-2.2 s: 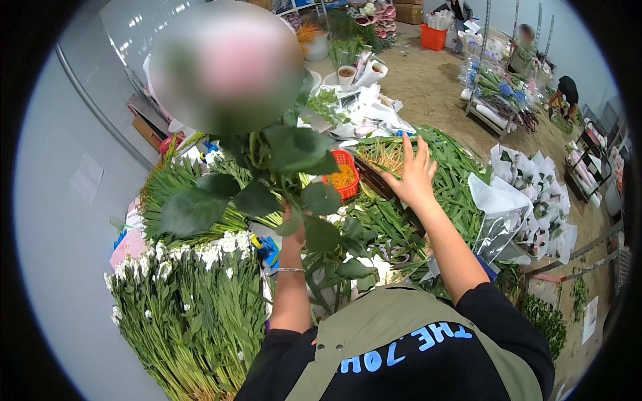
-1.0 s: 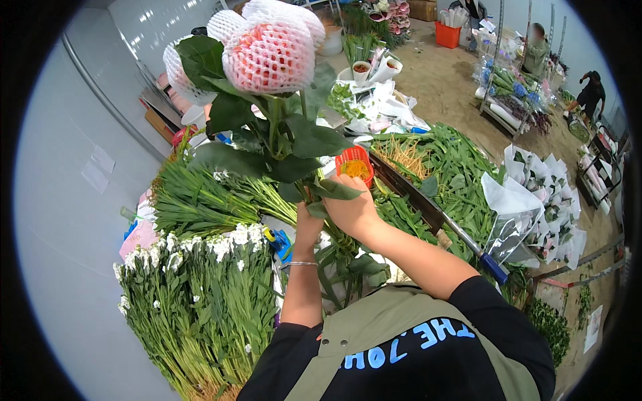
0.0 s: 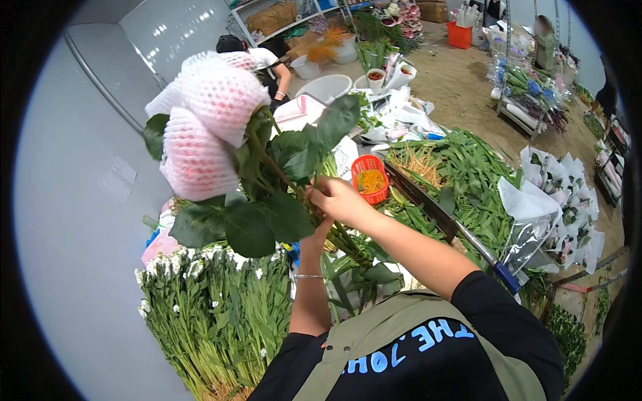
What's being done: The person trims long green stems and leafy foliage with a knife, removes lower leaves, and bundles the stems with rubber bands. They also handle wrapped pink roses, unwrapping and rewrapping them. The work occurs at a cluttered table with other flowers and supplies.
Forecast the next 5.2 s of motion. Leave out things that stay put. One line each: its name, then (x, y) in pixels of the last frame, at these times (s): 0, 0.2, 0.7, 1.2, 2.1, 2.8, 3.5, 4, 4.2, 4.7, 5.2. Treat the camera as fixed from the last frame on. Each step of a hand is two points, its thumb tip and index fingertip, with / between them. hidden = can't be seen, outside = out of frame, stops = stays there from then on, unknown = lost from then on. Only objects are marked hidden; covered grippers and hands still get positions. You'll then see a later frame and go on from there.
bunch of pink roses in foam nets: (263, 175) (248, 197) (254, 198) (241, 202) (362, 206) (339, 214) (233, 265) (251, 280) (238, 269) (296, 225) (298, 218)
sprig of green rose leaves: hidden hidden hidden hidden hidden (394, 217) (464, 221) (531, 219) (531, 224) (514, 210) (492, 243)
left hand: (331, 213)/(322, 203) (326, 217)/(321, 206) (330, 225)/(321, 206) (309, 212)/(288, 204) (369, 285)/(337, 255) (371, 281)/(352, 269) (256, 305)/(241, 300) (267, 314)/(256, 307) (259, 307)/(245, 299) (314, 267)/(300, 259) (320, 248)/(307, 242)
right hand: (311, 191)/(311, 191) (321, 195)/(314, 202) (345, 213)/(343, 217) (410, 196)/(417, 210) (365, 248)/(358, 253) (373, 270)/(358, 266) (493, 202)/(491, 201) (555, 221)/(554, 218) (554, 219)/(552, 218) (535, 229)/(534, 223) (517, 260)/(515, 252)

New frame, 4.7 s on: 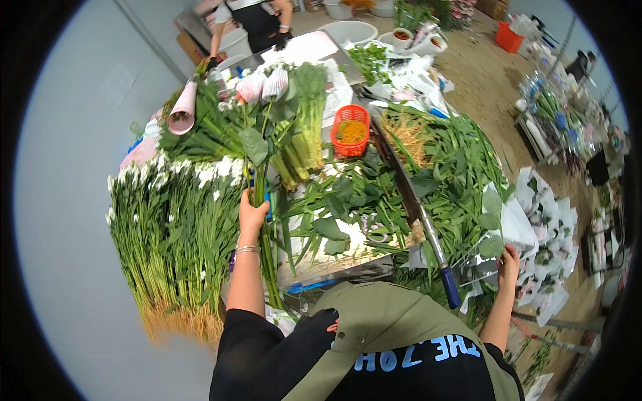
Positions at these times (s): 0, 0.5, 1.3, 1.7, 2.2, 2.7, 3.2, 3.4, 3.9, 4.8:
bunch of pink roses in foam nets: (261, 155) (268, 149) (257, 161) (279, 149) stops
bunch of pink roses in foam nets: hidden hidden (519, 284) (531, 273) (599, 211) (512, 9) (363, 165) (349, 178) (307, 190) (322, 72)
clear plastic and white paper flower sleeve: hidden hidden (524, 287) (532, 278) (601, 217) (532, 20) (385, 141) (377, 155) (396, 144) (405, 169)
sprig of green rose leaves: (492, 223) (457, 244) hidden hidden hidden hidden hidden hidden hidden hidden
left hand: (266, 202)/(256, 190) (281, 184)/(271, 175) (254, 216)/(234, 194) (269, 215)/(248, 196) (469, 224)/(474, 187) (488, 152)/(476, 139) (301, 236)/(292, 219) (292, 254)/(284, 239) (255, 271)/(249, 249) (312, 178)/(294, 160)
right hand: (504, 252)/(506, 246) (474, 273)/(476, 264) (500, 282)/(512, 284) (528, 276)/(527, 278) unknown

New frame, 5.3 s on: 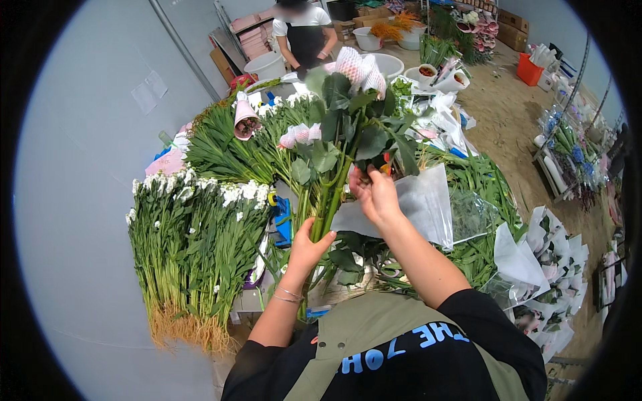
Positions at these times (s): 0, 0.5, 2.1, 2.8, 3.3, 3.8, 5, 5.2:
bunch of pink roses in foam nets: (341, 160) (321, 177) (340, 183) (345, 168) (337, 169) (336, 179) (327, 193) (340, 195)
left hand: (334, 233)/(322, 222) (312, 248)/(301, 236) (322, 238)/(307, 222) (326, 239)/(322, 220) (316, 244)/(307, 230) (317, 242)/(314, 237) (315, 261)/(307, 246) (322, 259)/(309, 243)
right hand: (372, 164)/(365, 167) (468, 176)/(477, 162) (387, 229)/(385, 226) (334, 224)/(347, 227) (337, 198)/(342, 178) (333, 226)/(337, 216) (360, 200)/(350, 202) (350, 219)/(345, 220)

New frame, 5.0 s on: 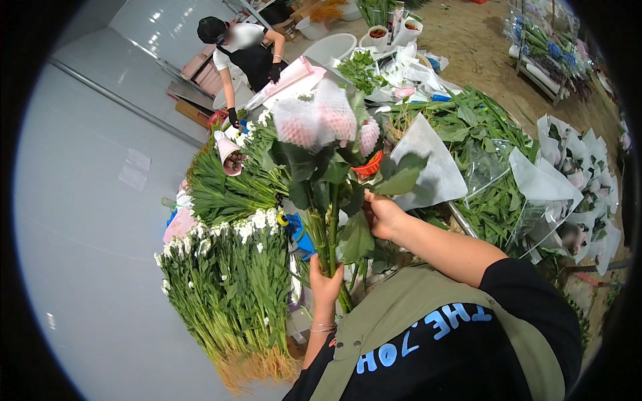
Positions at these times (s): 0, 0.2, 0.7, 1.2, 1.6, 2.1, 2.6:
bunch of pink roses in foam nets: (326, 195) (338, 193) (320, 184) (339, 186) (331, 189) (260, 221) (268, 226)
left hand: (341, 264)/(328, 253) (346, 260)/(328, 249) (335, 252)/(316, 241) (343, 251)/(325, 244) (350, 249)/(341, 237) (272, 282)/(293, 264) (283, 276)/(299, 264)
right hand: (358, 190)/(349, 197) (357, 212)/(352, 215) (433, 129)/(436, 139) (368, 176)/(373, 165) (361, 258)/(356, 255) (504, 176)/(507, 154) (404, 228)/(403, 202)

